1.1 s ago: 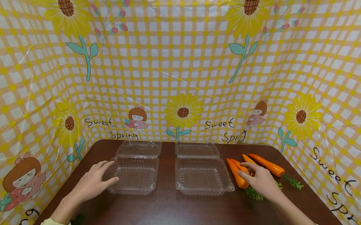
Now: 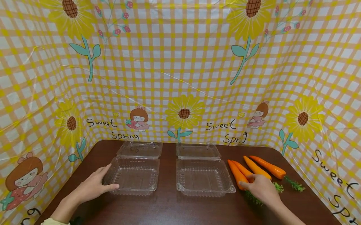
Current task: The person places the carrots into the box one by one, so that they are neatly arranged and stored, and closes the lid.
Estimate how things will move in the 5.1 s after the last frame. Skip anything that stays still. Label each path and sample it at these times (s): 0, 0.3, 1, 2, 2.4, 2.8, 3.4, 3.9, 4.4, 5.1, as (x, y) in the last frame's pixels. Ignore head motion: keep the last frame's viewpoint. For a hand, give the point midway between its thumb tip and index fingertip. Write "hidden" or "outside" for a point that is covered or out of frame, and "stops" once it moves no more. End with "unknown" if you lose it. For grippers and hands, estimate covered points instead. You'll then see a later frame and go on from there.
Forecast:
orange carrot with green top: (237, 174) (237, 174) (237, 174) (237, 164) (232, 158) (222, 151) (200, 145) (180, 144) (162, 148) (145, 155)
right hand: (249, 179) (251, 185) (251, 184) (249, 173) (247, 167) (238, 157) (217, 150) (199, 148) (182, 151) (165, 155)

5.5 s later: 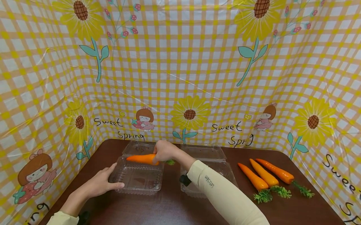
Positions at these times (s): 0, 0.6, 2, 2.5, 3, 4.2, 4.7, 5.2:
orange carrot with green top: (143, 159) (141, 167) (139, 171) stops
right hand: (164, 160) (161, 167) (160, 165) (176, 163) (209, 161) (255, 165) (264, 171) (266, 178)

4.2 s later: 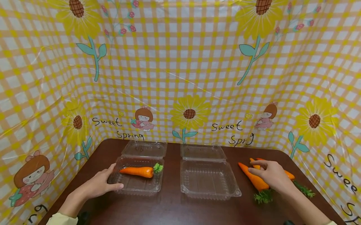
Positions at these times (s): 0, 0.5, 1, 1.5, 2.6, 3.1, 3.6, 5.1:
orange carrot with green top: (253, 177) (253, 177) (253, 177) (252, 178) (251, 173) (246, 165) (233, 157) (164, 159)
right hand: (256, 165) (265, 171) (266, 178) (267, 186) (266, 179) (262, 170) (248, 162) (182, 161)

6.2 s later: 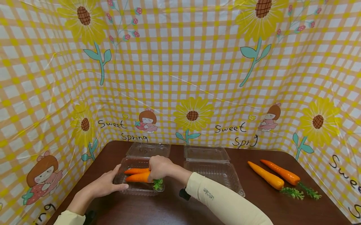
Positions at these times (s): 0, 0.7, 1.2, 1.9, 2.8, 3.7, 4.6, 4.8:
left hand: (135, 172) (136, 172) (137, 167) (139, 153) (140, 153) (133, 137) (125, 149) (125, 154)
right hand: (162, 177) (154, 181) (165, 161) (174, 154) (176, 154) (177, 148) (174, 156) (174, 160)

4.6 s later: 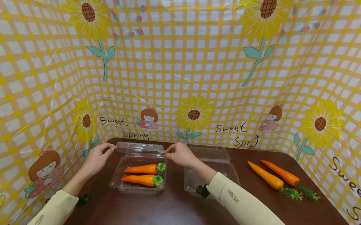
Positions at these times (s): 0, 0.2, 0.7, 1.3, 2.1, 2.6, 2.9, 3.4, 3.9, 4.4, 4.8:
left hand: (126, 147) (126, 152) (125, 166) (126, 172) (127, 181) (127, 182) (127, 181) (126, 181) stops
right hand: (175, 154) (175, 158) (175, 167) (175, 175) (175, 184) (173, 184) stops

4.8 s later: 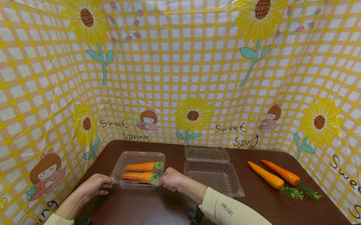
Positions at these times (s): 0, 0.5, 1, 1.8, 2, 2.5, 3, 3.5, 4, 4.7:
left hand: (126, 179) (126, 177) (123, 168) (161, 166) (172, 169) (193, 179) (200, 178) stops
right hand: (172, 183) (171, 182) (179, 173) (207, 163) (214, 163) (230, 164) (245, 167) (258, 168) (273, 170) (283, 174)

